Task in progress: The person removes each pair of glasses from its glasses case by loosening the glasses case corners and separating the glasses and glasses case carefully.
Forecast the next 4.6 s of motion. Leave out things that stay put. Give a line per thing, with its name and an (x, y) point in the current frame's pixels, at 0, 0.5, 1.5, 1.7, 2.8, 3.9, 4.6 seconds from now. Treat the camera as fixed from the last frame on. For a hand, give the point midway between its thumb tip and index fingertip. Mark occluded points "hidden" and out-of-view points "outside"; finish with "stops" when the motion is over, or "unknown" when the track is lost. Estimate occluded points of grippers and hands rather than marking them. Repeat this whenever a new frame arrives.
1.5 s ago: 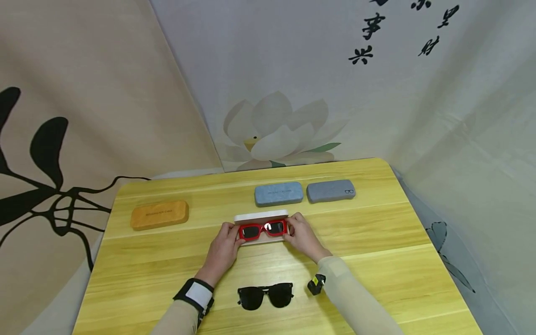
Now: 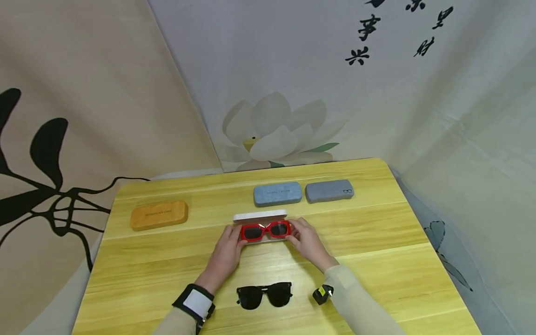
red sunglasses: (266, 230) (272, 232) (292, 244) (296, 246) (317, 268) (324, 281) (325, 286)
left hand: (240, 232) (246, 234) (266, 250) (269, 252) (289, 271) (297, 282) (297, 290)
right hand: (281, 228) (289, 231) (310, 242) (314, 244) (334, 264) (341, 276) (345, 282)

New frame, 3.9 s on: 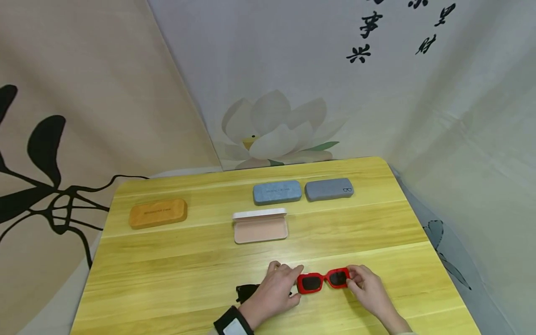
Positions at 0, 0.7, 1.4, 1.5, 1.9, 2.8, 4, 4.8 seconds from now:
left hand: (297, 281) (296, 288) (296, 292) (295, 291) (291, 279) (258, 253) (238, 237) (231, 224)
right hand: (341, 275) (345, 280) (346, 281) (346, 280) (348, 274) (334, 256) (312, 239) (300, 228)

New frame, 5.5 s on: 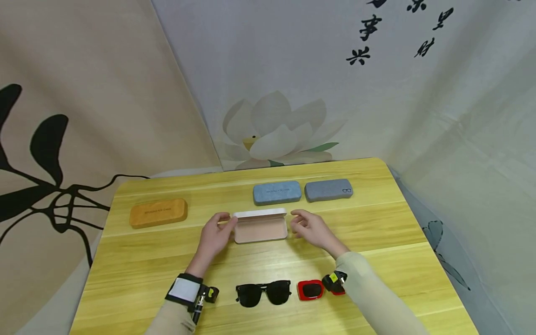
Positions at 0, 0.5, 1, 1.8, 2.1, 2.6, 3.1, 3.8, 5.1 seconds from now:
right hand: (286, 218) (280, 214) (278, 213) (274, 211) (274, 212) (275, 213) (275, 215) (276, 216) (276, 220)

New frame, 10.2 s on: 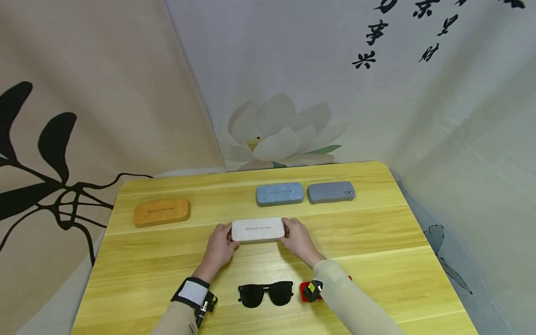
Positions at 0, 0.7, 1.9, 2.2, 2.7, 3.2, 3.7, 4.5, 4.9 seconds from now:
white glasses case: (258, 230) (244, 222) (229, 207) (226, 204) stops
left hand: (230, 232) (216, 225) (201, 211) (199, 209) (198, 209) (199, 209) (200, 211) (206, 211) (218, 208)
right hand: (274, 229) (263, 222) (248, 208) (245, 205) (243, 205) (241, 205) (241, 209) (260, 215) (273, 214)

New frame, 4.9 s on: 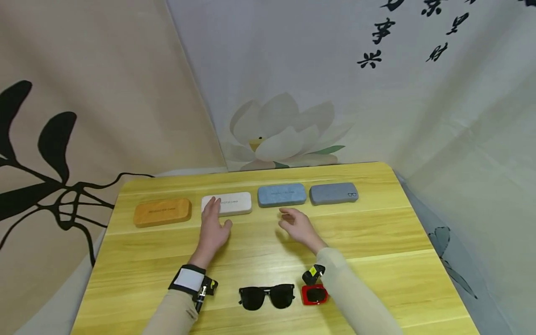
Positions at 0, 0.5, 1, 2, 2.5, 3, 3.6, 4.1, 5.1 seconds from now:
light blue glasses case: (281, 195) (281, 195) (281, 195) (282, 194) (281, 195) (283, 196) (282, 199) (277, 203) (272, 213)
left hand: (219, 209) (237, 209) (249, 207) unknown
right hand: (275, 215) (289, 208) (296, 202) (296, 199) (295, 199) (295, 201) (297, 205) (292, 209) (290, 220)

